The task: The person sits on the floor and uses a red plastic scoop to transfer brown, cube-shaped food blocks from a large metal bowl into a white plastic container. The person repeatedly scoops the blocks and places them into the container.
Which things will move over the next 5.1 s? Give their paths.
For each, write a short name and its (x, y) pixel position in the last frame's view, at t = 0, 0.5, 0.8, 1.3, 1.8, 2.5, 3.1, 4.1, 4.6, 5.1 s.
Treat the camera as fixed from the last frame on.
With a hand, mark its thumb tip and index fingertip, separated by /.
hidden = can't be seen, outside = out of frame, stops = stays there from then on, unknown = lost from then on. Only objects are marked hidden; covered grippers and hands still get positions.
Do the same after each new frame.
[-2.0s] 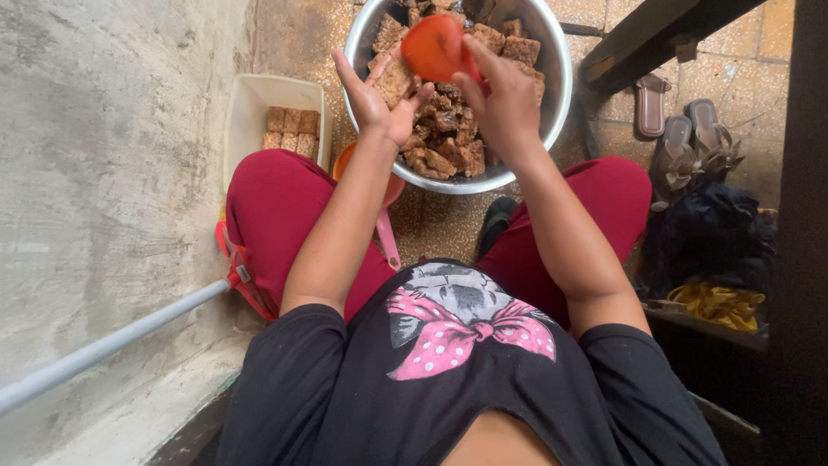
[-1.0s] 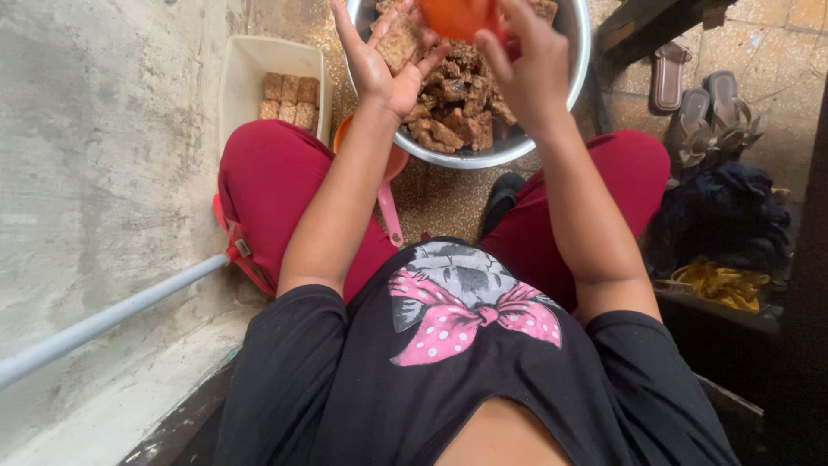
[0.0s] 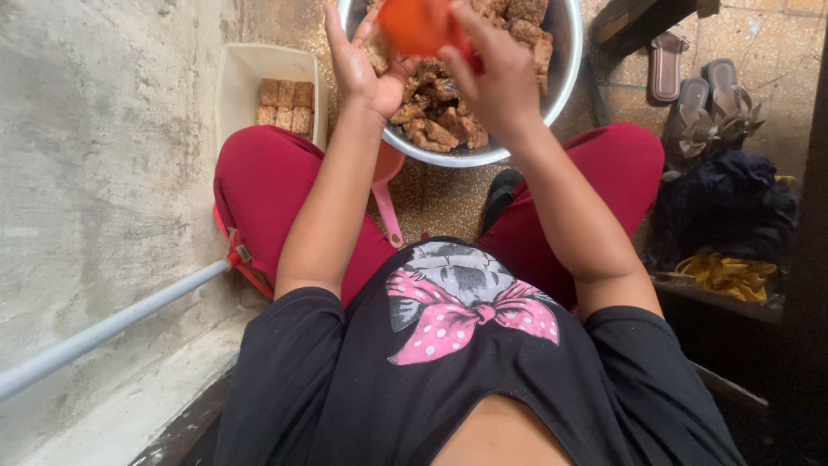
red plastic scoop: (419, 23) (448, 15) (446, 22) (453, 19) (474, 24) (478, 23) (469, 24) (475, 26) (471, 29) outside
brown food block: (376, 50) (376, 34) (380, 27) (380, 21) (399, 44) (398, 48) (392, 44) (396, 46) (390, 50) (263, 68)
left hand: (322, 6)/outside (358, 7)/outside (365, 14)/outside (362, 9)/outside (381, 34)/(411, 22) (380, 37)/(414, 21) (379, 35)/(404, 20) (382, 39)/(404, 20) (377, 42)/(398, 25) (234, 50)/(241, 51)
right hand: (444, 47)/(456, 8) (471, 34)/outside (467, 42)/(477, 4) (478, 39)/(485, 6) (505, 39)/outside (508, 36)/(513, 13) (503, 46)/(516, 17) (509, 42)/(522, 28) (508, 47)/(523, 38) (521, 9)/outside

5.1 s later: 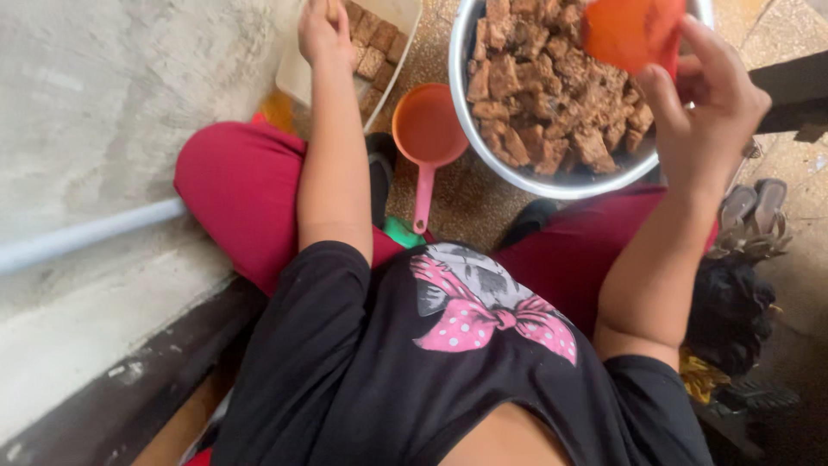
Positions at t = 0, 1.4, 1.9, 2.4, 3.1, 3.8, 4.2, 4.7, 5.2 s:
red plastic scoop: (633, 32) (700, 55) (694, 54) (601, 12) outside outside (537, 5) (571, 3) (536, 16)
left hand: outside (556, 30)/(558, 17) (550, 5)/(541, 16) unknown
right hand: (655, 66)/(683, 29) (708, 93)/(750, 63) (700, 86)/(750, 49) (615, 48)/(652, 6) (554, 42)/(585, 1) (571, 31)/outside (568, 35)/outside (572, 30)/outside (570, 44)/(593, 1)

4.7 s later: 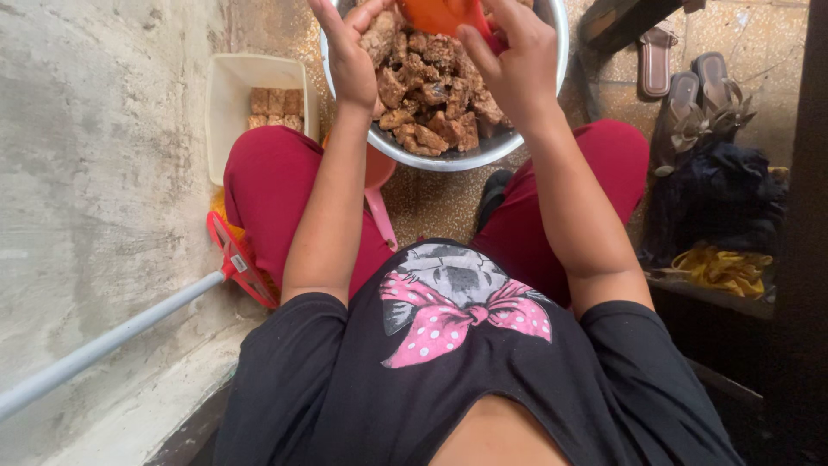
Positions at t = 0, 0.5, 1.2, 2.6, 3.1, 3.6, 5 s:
red plastic scoop: (442, 13) (419, 35) (427, 19) (428, 16) (454, 11) (458, 13) (404, 39)
brown food block: (376, 38) (375, 39) (374, 42) (372, 32) (377, 31) (370, 25) (370, 57)
left hand: (319, 19)/outside (361, 24)/(401, 21) (308, 1)/outside (359, 15)/outside (358, 17)/outside (345, 10)/(385, 0) (305, 26)/outside
right hand: (455, 34)/outside (459, 45)/(461, 4) (461, 38)/outside (447, 40)/outside (466, 24)/(485, 11) (478, 24)/outside (438, 56)/(443, 10)

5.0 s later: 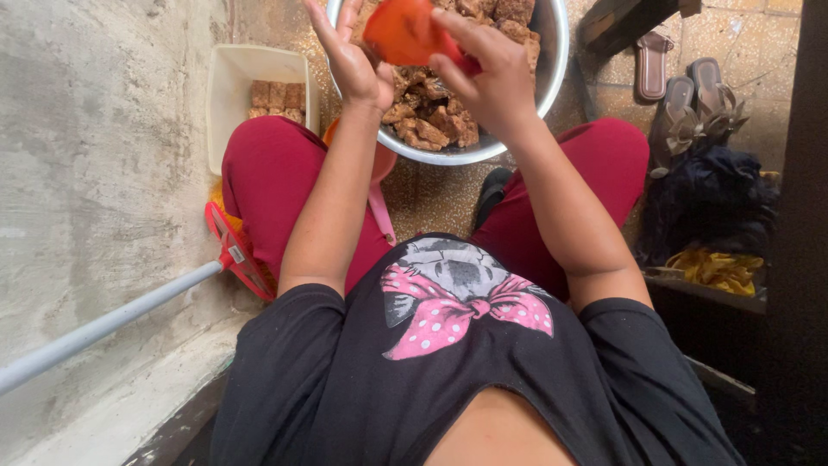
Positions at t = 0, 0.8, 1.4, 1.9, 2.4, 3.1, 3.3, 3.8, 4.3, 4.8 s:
red plastic scoop: (406, 32) (403, 33) (460, 13) (454, 13) (477, 14) (418, 27) (420, 24) (427, 18) (398, 34) (406, 25)
brown food block: (370, 52) (367, 54) (381, 39) (414, 61) (402, 48) (379, 55) (381, 51) (379, 45) (368, 60) (363, 55)
left hand: (306, 19)/outside (294, 21)/outside (328, 6)/outside (363, 6)/(424, 18) (360, 10)/(428, 17) (318, 18)/(386, 5) (318, 16)/outside (311, 20)/(372, 5) (312, 26)/(366, 7) (349, 25)/(355, 3)
right hand: (440, 51)/(445, 4) (434, 58)/(437, 15) (476, 12)/(485, 12) (476, 24)/outside (500, 31)/outside (449, 46)/(453, 8) (449, 43)/(455, 4) (441, 41)/(446, 4) (438, 48)/(445, 7) (432, 51)/(437, 11)

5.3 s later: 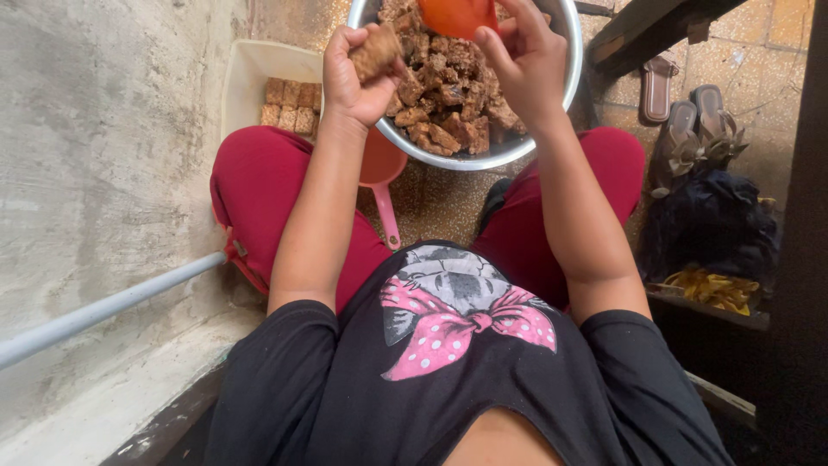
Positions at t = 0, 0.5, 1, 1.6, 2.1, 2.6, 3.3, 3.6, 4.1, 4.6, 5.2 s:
red plastic scoop: (457, 16) (434, 29) (505, 1) outside outside outside (509, 8) (475, 11) (423, 31) (472, 18) (430, 38)
brown food block: hidden hidden hidden hidden hidden hidden (463, 51) (406, 12) (404, 24) (402, 36) (388, 49)
left hand: (363, 31)/(375, 23) (375, 41)/(381, 38) (262, 62)/(265, 66) (299, 139)/(300, 146) (279, 111)/(248, 108) (480, 87)/(487, 84) (487, 63)/(470, 30) outside (367, 3)/outside outside (389, 16)/(402, 9)
right hand: (475, 31)/outside (473, 44)/(474, 8) (530, 18)/outside (550, 0)/outside (561, 3)/outside (612, 2)/outside (576, 12)/(569, 31) (501, 21)/outside (458, 48)/(467, 10) (486, 32)/outside (471, 53)/(479, 30)

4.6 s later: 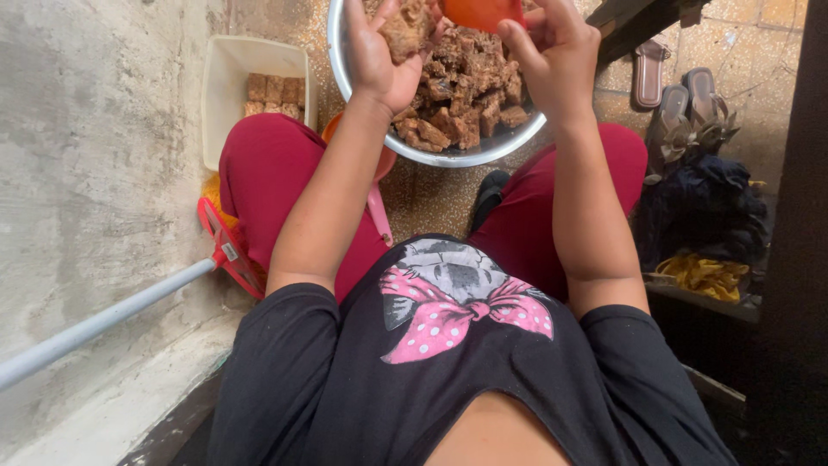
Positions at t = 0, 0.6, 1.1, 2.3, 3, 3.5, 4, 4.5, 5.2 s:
red plastic scoop: (483, 12) (438, 33) (501, 15) (467, 16) (463, 20) (471, 20) (447, 33) (451, 33) (441, 20)
brown food block: (406, 30) (392, 44) (410, 28) (397, 27) (394, 18) (402, 24) hidden hidden (393, 32)
left hand: outside (392, 9)/(405, 1) outside/(411, 6) outside (356, 1)/(391, 17) (379, 3)/outside (391, 10)/(402, 22) (394, 13)/(411, 30) outside
right hand: (497, 27)/outside (481, 49)/(490, 24) (524, 13)/(531, 14) (478, 25)/(492, 16) (479, 28)/(489, 24) (495, 28)/(504, 28) (494, 43)/(496, 21) (491, 47)/(492, 15) (478, 34)/(483, 13)

